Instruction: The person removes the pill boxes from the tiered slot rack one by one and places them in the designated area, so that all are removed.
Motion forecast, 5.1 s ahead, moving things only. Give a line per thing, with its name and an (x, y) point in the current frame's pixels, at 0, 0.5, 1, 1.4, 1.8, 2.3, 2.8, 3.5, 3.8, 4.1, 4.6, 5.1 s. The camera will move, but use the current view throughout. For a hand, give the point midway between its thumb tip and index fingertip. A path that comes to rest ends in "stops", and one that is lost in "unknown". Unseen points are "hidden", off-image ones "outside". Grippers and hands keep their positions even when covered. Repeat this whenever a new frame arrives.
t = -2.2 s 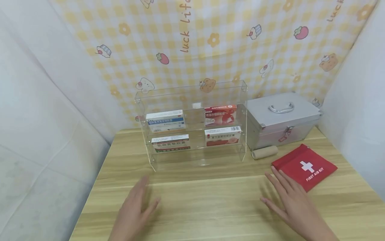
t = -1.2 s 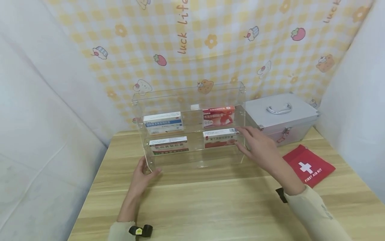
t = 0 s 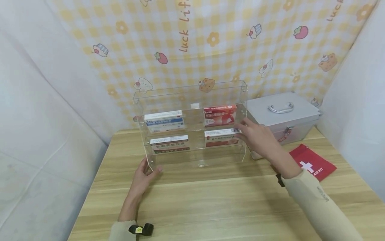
white and red pill box: (222, 138) (221, 137) (220, 135) (221, 128) (228, 137) (233, 179) stops
right hand: (233, 133) (233, 133) (234, 128) (237, 121) (246, 130) (246, 168) (245, 170) (245, 167) (230, 158) (203, 146) (181, 138) (180, 140)

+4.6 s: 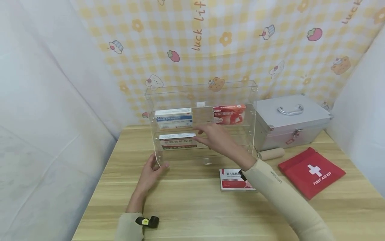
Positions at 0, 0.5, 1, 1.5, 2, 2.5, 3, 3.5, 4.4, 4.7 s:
white, green and pink pill box: (178, 141) (178, 142) (178, 140) (179, 126) (180, 138) (183, 153) (186, 170) (189, 181) stops
right hand: (190, 135) (189, 137) (189, 136) (193, 119) (198, 127) (201, 140) (201, 157) (202, 168) (204, 171) (203, 171)

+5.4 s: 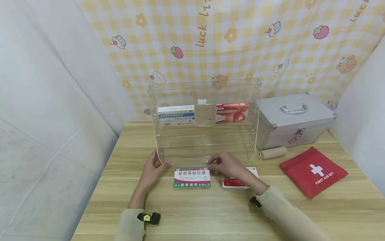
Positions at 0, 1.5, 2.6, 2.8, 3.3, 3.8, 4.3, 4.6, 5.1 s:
red pill box: (232, 113) (232, 113) (233, 114) (233, 114) (233, 114) (234, 112) (238, 109) (240, 105) (244, 99)
right hand: (207, 166) (242, 109) (243, 108) (243, 108) (243, 106) (245, 103) (248, 100) (250, 97) (257, 91)

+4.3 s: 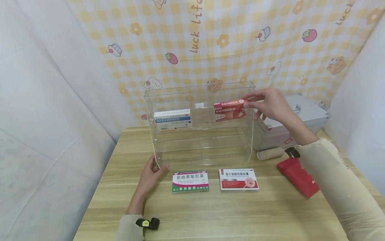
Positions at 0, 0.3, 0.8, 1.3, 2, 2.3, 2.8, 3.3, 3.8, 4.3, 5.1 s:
red pill box: (230, 110) (232, 107) (235, 101) (239, 110) (242, 136) (243, 149) (245, 170) (244, 194) (245, 207) stops
right hand: (242, 102) (243, 99) (249, 93) (255, 101) (258, 126) (258, 137) (259, 159) (256, 183) (256, 194) (255, 194) (253, 186)

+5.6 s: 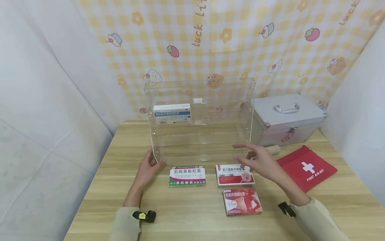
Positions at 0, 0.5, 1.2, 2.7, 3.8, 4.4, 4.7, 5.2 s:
white and blue pill box: (172, 114) (172, 114) (172, 114) (173, 110) (176, 105) (181, 139) (182, 158) (184, 184)
right hand: (233, 154) (220, 124) (197, 108) (184, 103) (192, 98) (197, 131) (198, 148) (197, 173)

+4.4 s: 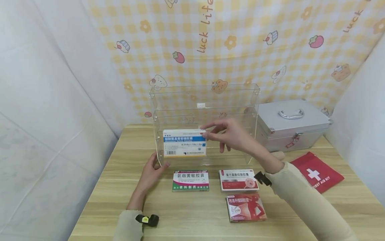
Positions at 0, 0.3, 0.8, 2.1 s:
white and blue pill box: (185, 143) (185, 162) (187, 187) (194, 208)
right hand: (201, 134) (201, 152) (200, 177) (205, 197)

